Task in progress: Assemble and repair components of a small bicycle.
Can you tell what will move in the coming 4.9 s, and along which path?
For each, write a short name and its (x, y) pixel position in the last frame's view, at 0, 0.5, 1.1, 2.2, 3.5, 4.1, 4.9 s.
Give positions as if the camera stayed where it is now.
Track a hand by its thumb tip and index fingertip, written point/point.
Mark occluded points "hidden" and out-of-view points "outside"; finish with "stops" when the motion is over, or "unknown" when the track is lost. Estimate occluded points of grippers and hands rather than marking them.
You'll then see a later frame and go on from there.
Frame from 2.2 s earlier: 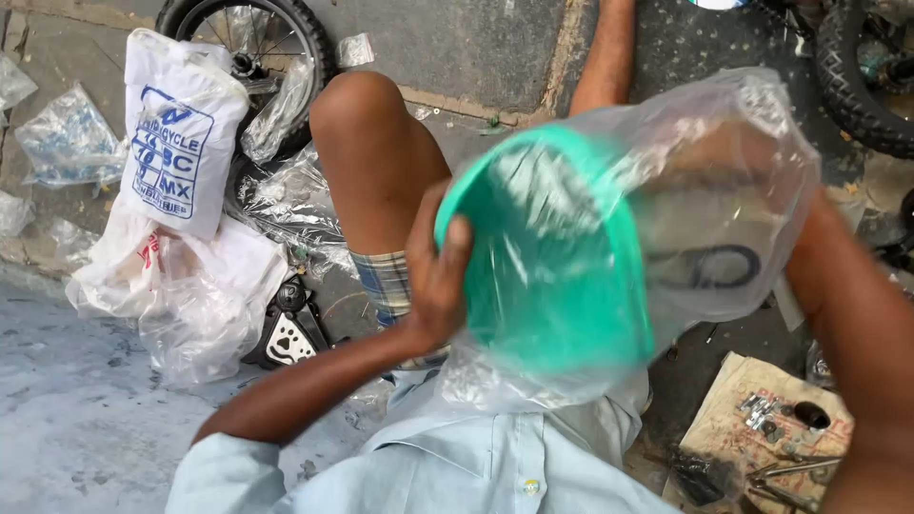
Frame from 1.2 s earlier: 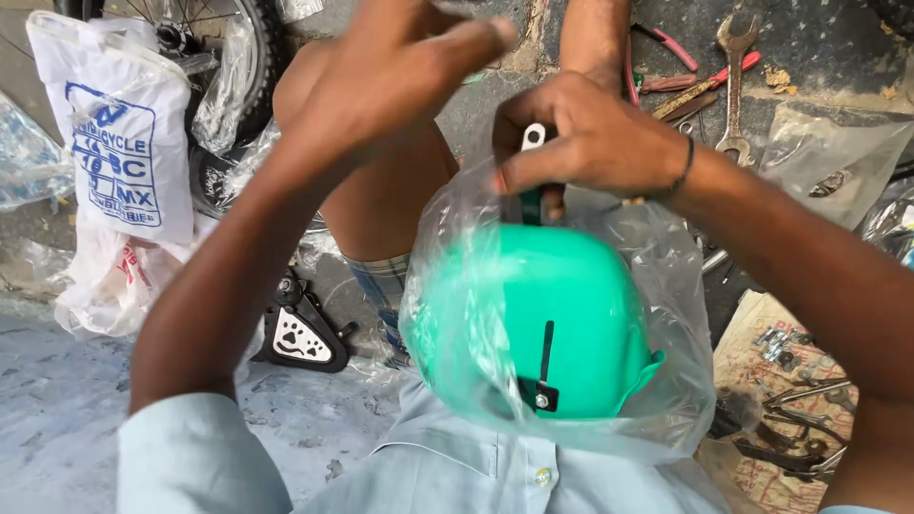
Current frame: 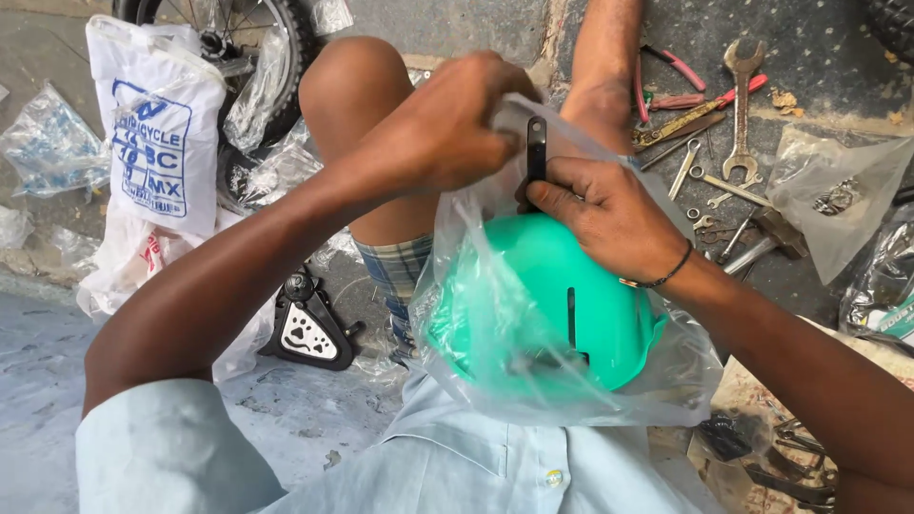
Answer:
green plastic bicycle basket: (543, 306) (539, 289) (532, 308) (529, 309) (533, 319) (547, 331) (580, 300)
clear plastic bag: (557, 283) (553, 262) (550, 270) (551, 278) (555, 294) (547, 341) (546, 319)
left hand: (524, 125)/(531, 61) (532, 53)/(539, 45) (528, 66)/(537, 64) (529, 89)/(532, 70) (520, 125)/(529, 131) (550, 212)/(556, 204) (447, 323)/(516, 230)
right hand: (533, 192)/(527, 201) (537, 159)/(535, 175) (526, 191)/(542, 207) (521, 194)/(531, 206) (519, 204)/(523, 205) (586, 217)/(601, 220) (652, 236)/(647, 225)

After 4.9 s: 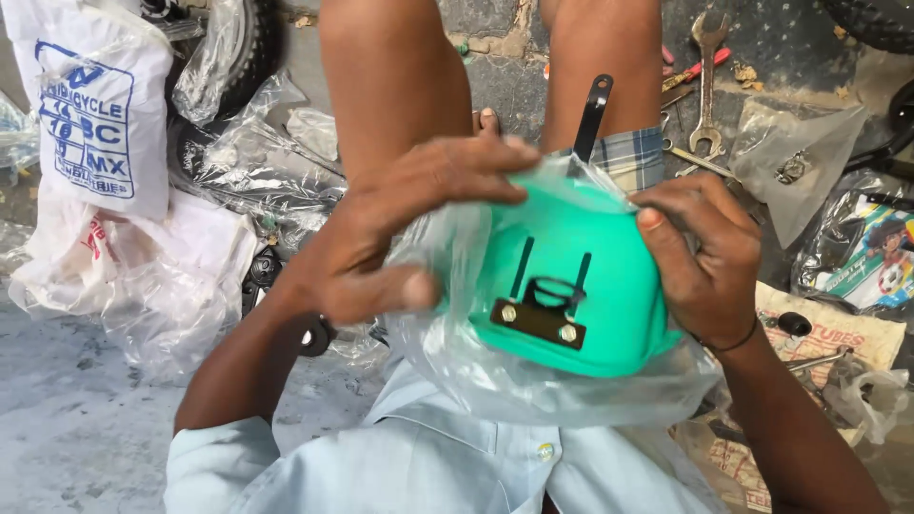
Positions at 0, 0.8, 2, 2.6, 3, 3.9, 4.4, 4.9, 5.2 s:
green plastic bicycle basket: (568, 278) (537, 293) (526, 298) (526, 281) (536, 283) stops
clear plastic bag: (543, 300) (571, 254) (562, 269) (542, 266) (540, 283) (553, 274) (550, 289) (557, 275) (553, 264)
left hand: (448, 310)/(515, 206) (440, 219)/(444, 207) (538, 238)/(545, 280) (476, 215)/(432, 167) (498, 217)/(479, 104) (357, 202)/(382, 128) (420, 224)/(441, 198) (449, 270)/(391, 65) (463, 150)/(456, 121)
right hand: (642, 210)/(636, 200) (636, 302)/(626, 261) (556, 262)/(546, 277) (648, 287)/(653, 273) (672, 240)/(708, 196) (786, 280)/(784, 251) (534, 197)/(527, 104) (489, 108)/(494, 95) (536, 92)/(536, 78)

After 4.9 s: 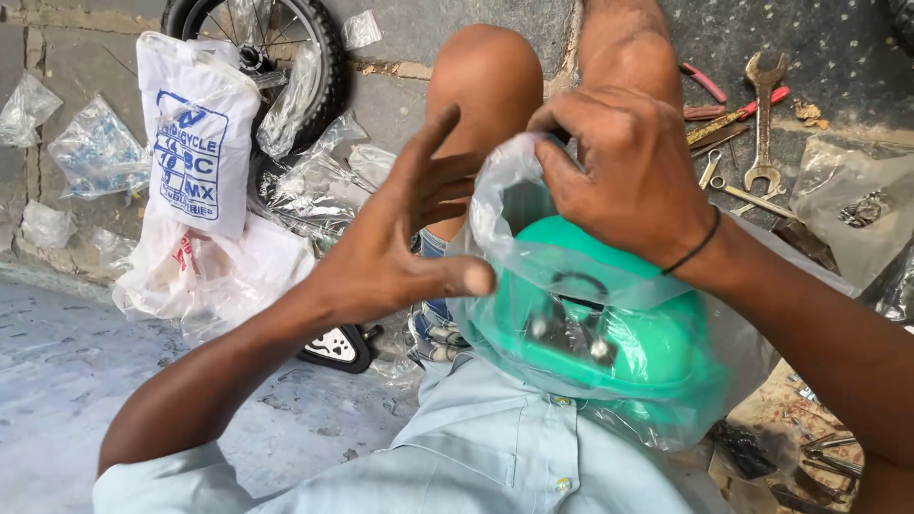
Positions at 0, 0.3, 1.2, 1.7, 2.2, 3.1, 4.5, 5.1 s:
green plastic bicycle basket: (588, 314) (582, 307) (609, 306) (599, 279) (572, 257) (600, 214) (582, 259) (580, 258)
clear plastic bag: (600, 300) (596, 289) (621, 287) (596, 269) (580, 247) (611, 229) (564, 272) (560, 280)
left hand: (500, 291)/(452, 105) (512, 180)/(504, 152) (527, 193)/(533, 208) (554, 174)/(524, 201) (565, 182)/(568, 153) (632, 338)/(628, 305) (528, 304)/(530, 272) (514, 292)/(525, 275)
right hand: (537, 141)/(542, 130) (584, 129)/(582, 115) (771, 167)/(738, 158) (690, 220)/(673, 196) (637, 242)/(625, 242) (503, 274)/(514, 271) (564, 255)/(554, 242) (559, 265)/(532, 237)

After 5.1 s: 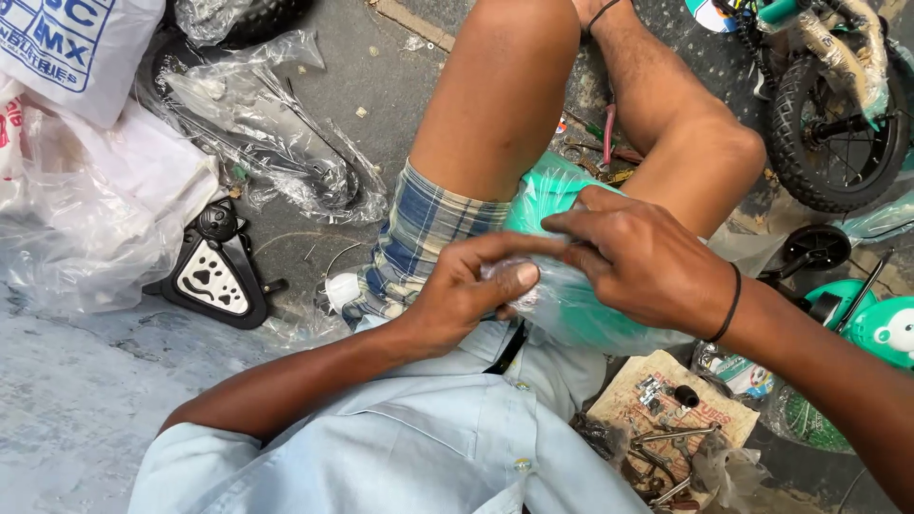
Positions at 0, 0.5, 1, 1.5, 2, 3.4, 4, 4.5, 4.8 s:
green plastic bicycle basket: (578, 257) (579, 253) (595, 254) (602, 256) (604, 255) (592, 247) (592, 245) (593, 245) (597, 236)
clear plastic bag: (574, 271) (589, 274) (595, 268) (602, 277) (604, 271) (583, 265) (585, 258) (586, 262) (593, 259)
left hand: (534, 272)/(542, 259) (545, 342)/(533, 350) (544, 306)/(552, 277) (547, 365)/(560, 349) (544, 383)/(588, 354) (549, 275)/(538, 231) (525, 391)/(582, 311) (540, 311)/(569, 322) (560, 330)/(631, 328)
right hand: (572, 258)/(549, 224) (570, 246)/(587, 247) (567, 237)/(583, 239) (571, 235)/(572, 234) (573, 240)/(561, 232) (571, 263)/(565, 249) (574, 250)/(579, 249) (587, 248)/(562, 243) (580, 244)/(561, 244)

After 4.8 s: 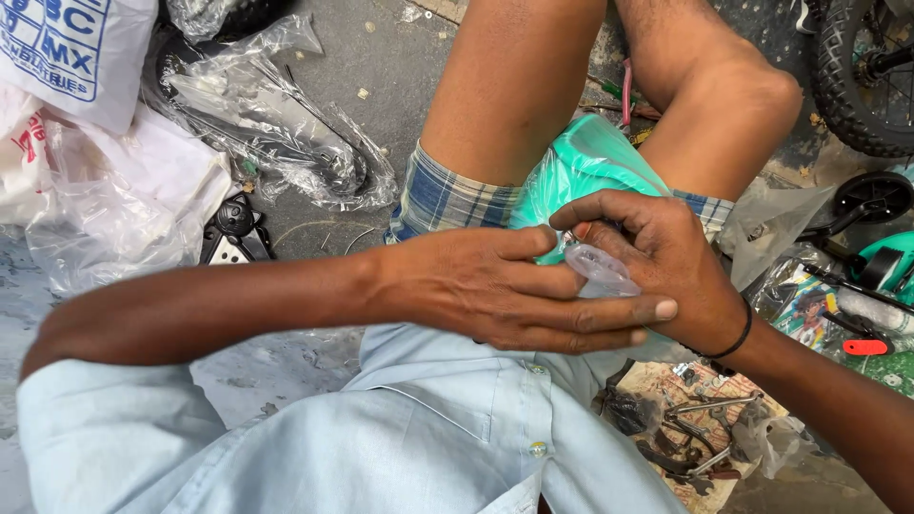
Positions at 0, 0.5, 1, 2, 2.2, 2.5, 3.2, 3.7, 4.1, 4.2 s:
green plastic bicycle basket: (600, 217) (602, 227) (604, 239) (611, 232) (612, 242) (613, 246) (620, 249) (621, 254) (611, 256) (614, 260)
clear plastic bag: (597, 243) (594, 247) (598, 253) (615, 234) (618, 246) (617, 250) (618, 263) (615, 262) stops
left hand: (563, 321)/(638, 317) (542, 279)/(545, 249) (573, 271)/(576, 314) (604, 245)/(650, 147) (614, 267)/(620, 208) (595, 261)/(600, 246) (578, 260)/(603, 232) (592, 295)/(590, 256) (547, 278)/(535, 267) (535, 282)/(523, 269)
right hand: (582, 226)/(563, 227) (587, 221)/(562, 210) (600, 233)/(584, 226) (638, 246)/(645, 237) (647, 236)/(660, 232) (647, 238)/(659, 233) (604, 275)/(598, 270) (630, 259)/(601, 235) (634, 243)/(632, 228) (650, 231)/(646, 216)

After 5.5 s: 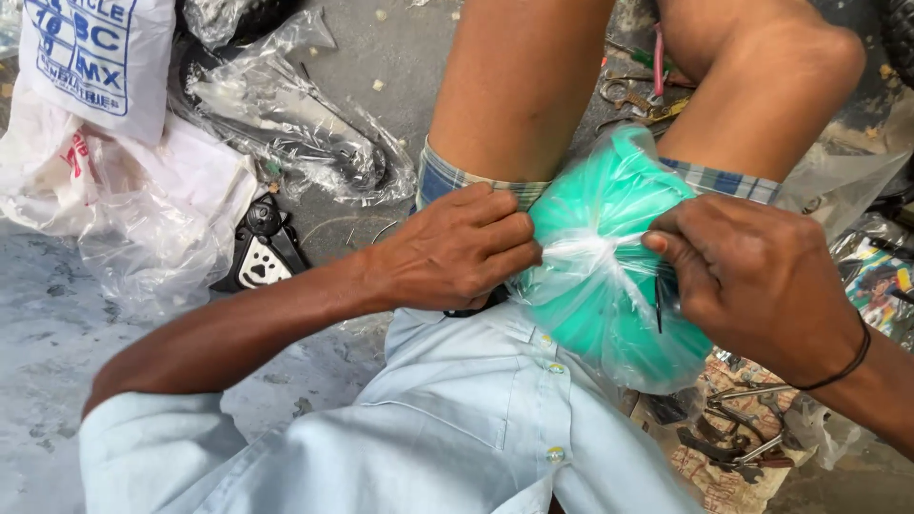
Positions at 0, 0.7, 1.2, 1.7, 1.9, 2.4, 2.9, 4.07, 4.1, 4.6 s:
green plastic bicycle basket: (617, 260) (661, 310) (674, 313) (657, 300) (666, 287) (638, 173) (645, 233) (651, 178) (648, 178) (638, 187)
clear plastic bag: (611, 260) (666, 306) (672, 308) (654, 295) (666, 287) (641, 185) (652, 241) (650, 190) (647, 190) (638, 199)
left hand: (510, 274)/(535, 251) (628, 200)/(638, 236) (589, 260)/(611, 246) (582, 279)/(560, 303) (620, 332)/(587, 321) (582, 251)/(614, 251) (687, 294)/(693, 293) (613, 248)/(628, 268) (610, 241)/(625, 267) (613, 245)/(630, 218)
right hand: (653, 242)/(668, 240) (649, 235)/(633, 222) (638, 238)/(623, 226) (645, 226)/(641, 220) (623, 204)/(625, 194) (623, 271)/(616, 253) (661, 199)/(626, 185) (639, 265)/(632, 247) (636, 269)/(636, 251) (643, 244)/(656, 237)

